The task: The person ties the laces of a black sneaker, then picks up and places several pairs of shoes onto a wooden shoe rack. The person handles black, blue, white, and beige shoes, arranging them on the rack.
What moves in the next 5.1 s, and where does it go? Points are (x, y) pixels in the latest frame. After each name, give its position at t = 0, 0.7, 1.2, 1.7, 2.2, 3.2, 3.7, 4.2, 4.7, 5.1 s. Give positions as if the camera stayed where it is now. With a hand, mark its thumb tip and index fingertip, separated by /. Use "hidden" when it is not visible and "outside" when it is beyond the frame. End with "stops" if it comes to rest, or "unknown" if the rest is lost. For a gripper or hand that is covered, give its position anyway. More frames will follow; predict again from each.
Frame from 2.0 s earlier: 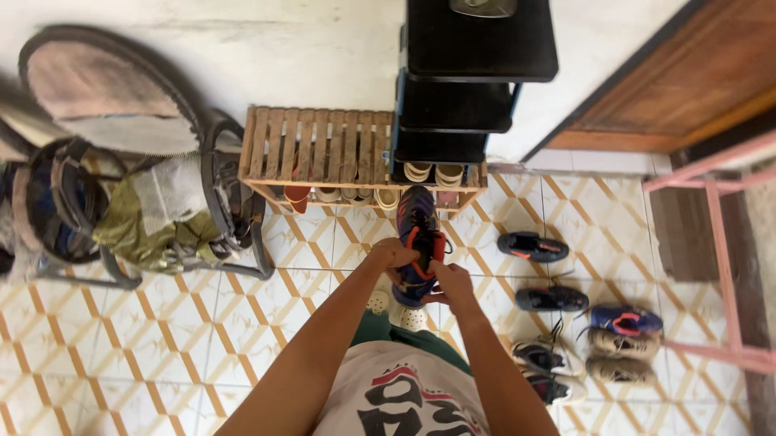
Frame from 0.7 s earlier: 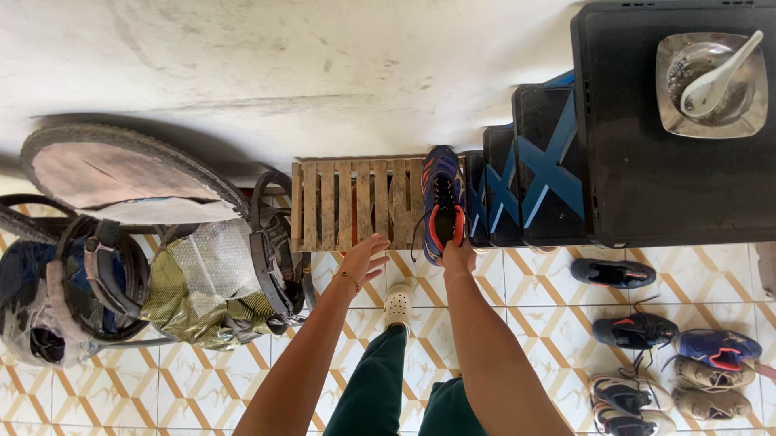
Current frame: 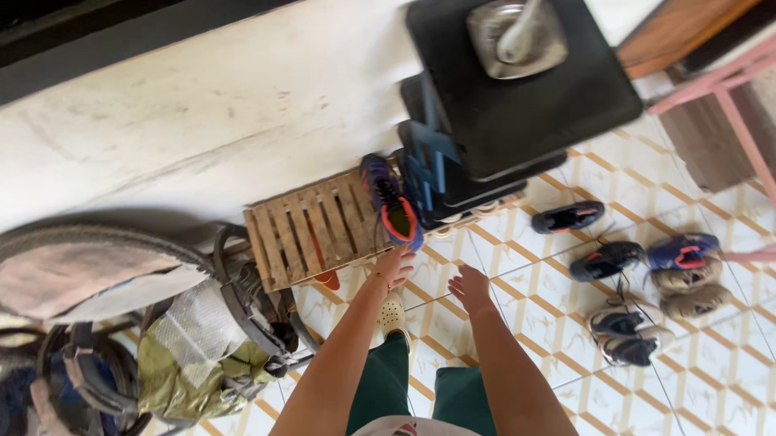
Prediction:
blue and orange sneaker: (681, 251) (681, 251) (681, 251) (681, 251) (681, 251) (681, 251) (682, 248) (717, 239) outside outside
left hand: (405, 246)/(412, 249) (631, 309)/(624, 312) (744, 350)/(727, 355) outside/(759, 280) outside/(769, 236) (700, 233)/(685, 235) (650, 235)/(640, 240) (756, 247)/(718, 249) outside/(775, 307) outside
right hand: (462, 266)/(459, 265) (670, 398)/(658, 390) (745, 434)/(731, 424) (775, 360)/(764, 356) outside/(772, 322) (683, 269)/(689, 261) (665, 262)/(686, 257) (749, 268)/(758, 257) outside outside

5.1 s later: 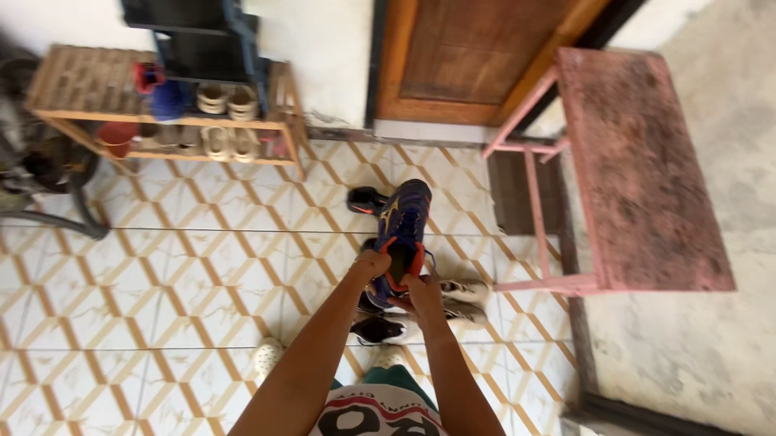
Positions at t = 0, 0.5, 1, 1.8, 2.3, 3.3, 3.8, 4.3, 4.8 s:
blue and orange sneaker: (401, 240) (233, 232) (151, 207) (80, 93) (103, 68) (142, 80) (144, 82) (141, 78) (129, 71)
left hand: (384, 261)/(379, 270) (217, 262)/(216, 272) (138, 235)/(151, 247) (67, 107)/(73, 119) (87, 84)/(92, 90) (123, 103)/(125, 100) (122, 95)/(117, 97) (130, 100)/(122, 100) (109, 105)/(119, 89)
right hand: (404, 280)/(403, 281) (219, 272)/(228, 275) (138, 238)/(146, 241) (76, 109)/(82, 116) (84, 79)/(91, 83) (122, 88)/(138, 90) (130, 96)/(134, 106) (145, 92)/(165, 100) (136, 101)/(141, 91)

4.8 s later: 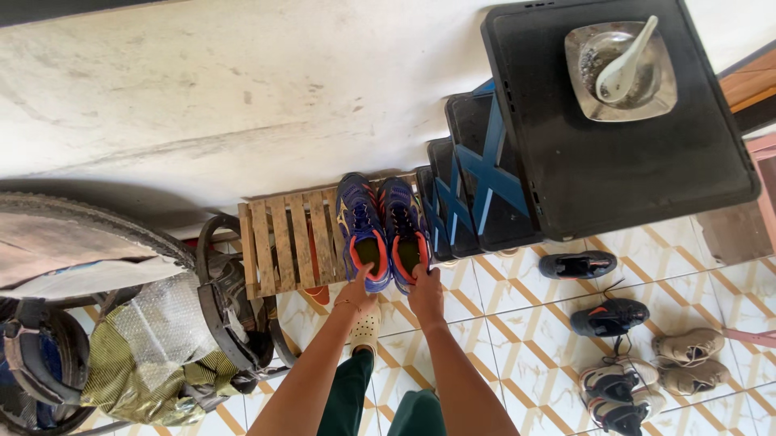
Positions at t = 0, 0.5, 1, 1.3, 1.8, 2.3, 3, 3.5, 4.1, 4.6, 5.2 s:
blue and orange sneaker: (404, 230) (445, 320) (621, 375) (646, 306) (620, 230) (614, 221) (617, 220) (628, 245) (516, 419) (426, 310) (406, 223)
left hand: (375, 295)/(370, 264) (389, 289)/(364, 288) (500, 284)/(497, 287) (563, 293)/(544, 274) (509, 277)/(505, 241) (500, 300)/(495, 250) (473, 289)/(453, 263) (480, 294)/(464, 268) (438, 351)/(424, 339) (387, 315)/(371, 304) (361, 274)/(348, 266)
right hand: (410, 285)/(415, 272) (454, 394)/(480, 376) outside (685, 430)/(749, 425) (647, 301)/(698, 283) (637, 265)/(684, 243) (635, 273)/(684, 238) (641, 329)/(693, 303) outside (434, 378)/(455, 348) (397, 275)/(411, 263)

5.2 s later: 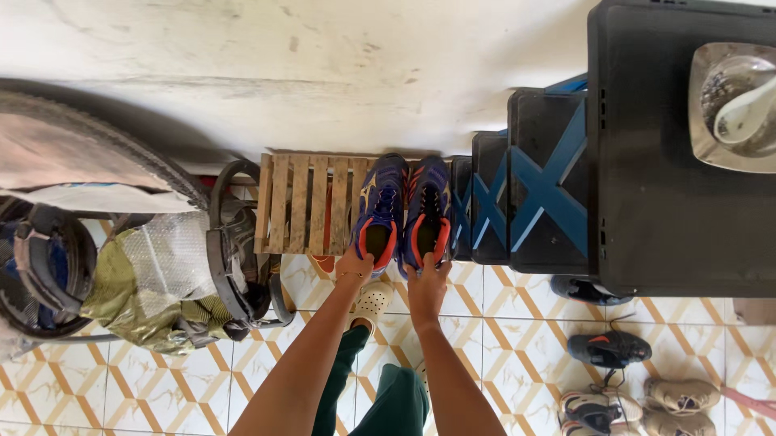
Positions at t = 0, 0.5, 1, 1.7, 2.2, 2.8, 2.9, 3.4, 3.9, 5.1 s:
blue and orange sneaker: (428, 214) (429, 210) (427, 234) stops
left hand: (370, 255)/(358, 243) (378, 251)/(359, 240) (425, 291)/(424, 299) (552, 423)/(549, 417) outside outside outside (673, 423)/(659, 418) (637, 388)/(632, 380) (605, 352)/(599, 350)
right hand: (407, 268)/(424, 259) (410, 265)/(422, 251) (455, 311)/(480, 299) outside outside outside outside outside (648, 434)/(643, 430) (597, 364)/(606, 358)

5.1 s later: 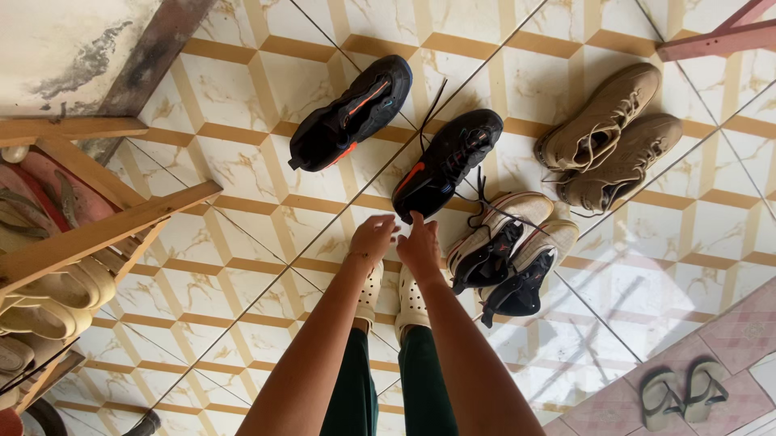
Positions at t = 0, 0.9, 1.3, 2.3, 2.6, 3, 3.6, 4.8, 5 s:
black sneaker with orange logo: (447, 165) (444, 175) (405, 234) outside outside outside outside outside outside
left hand: (392, 220)/(395, 216) (383, 216)/(384, 214) (409, 267)/(349, 252) outside outside outside outside outside outside
right hand: (402, 240)/(414, 214) (432, 206)/(427, 224) (411, 293)/(412, 317) outside outside outside outside outside outside

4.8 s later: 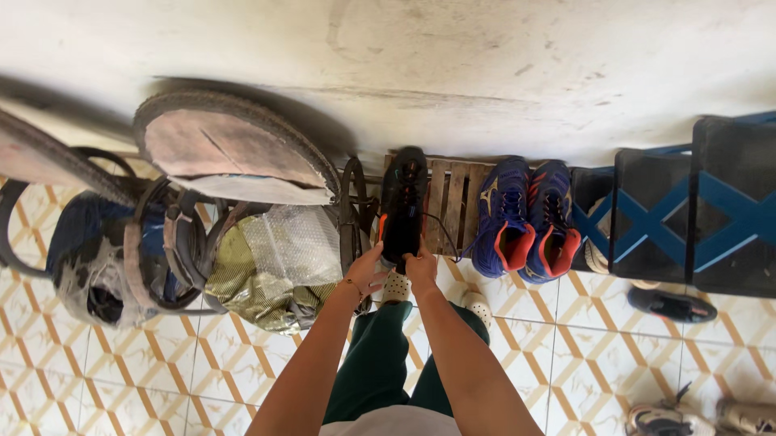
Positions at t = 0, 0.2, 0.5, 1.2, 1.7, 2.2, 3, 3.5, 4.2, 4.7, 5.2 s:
black sneaker with orange logo: (671, 304) (671, 304) (671, 304) (671, 304) (671, 304) (671, 304) (671, 304) (671, 304) (671, 304) (671, 304) (702, 316)
left hand: (380, 243)/(380, 248) (382, 244)/(381, 249) (409, 241)/(404, 240) (620, 361)/(608, 356) outside outside outside outside (729, 300)/(713, 305) (680, 285)/(667, 290) (684, 299)/(667, 302)
right hand: (406, 257)/(416, 237) (404, 257)/(418, 237) (440, 255)/(445, 249) (648, 432)/(641, 423) outside outside outside outside (706, 341)/(704, 336) (657, 310)/(659, 301) (737, 333)/(748, 338)

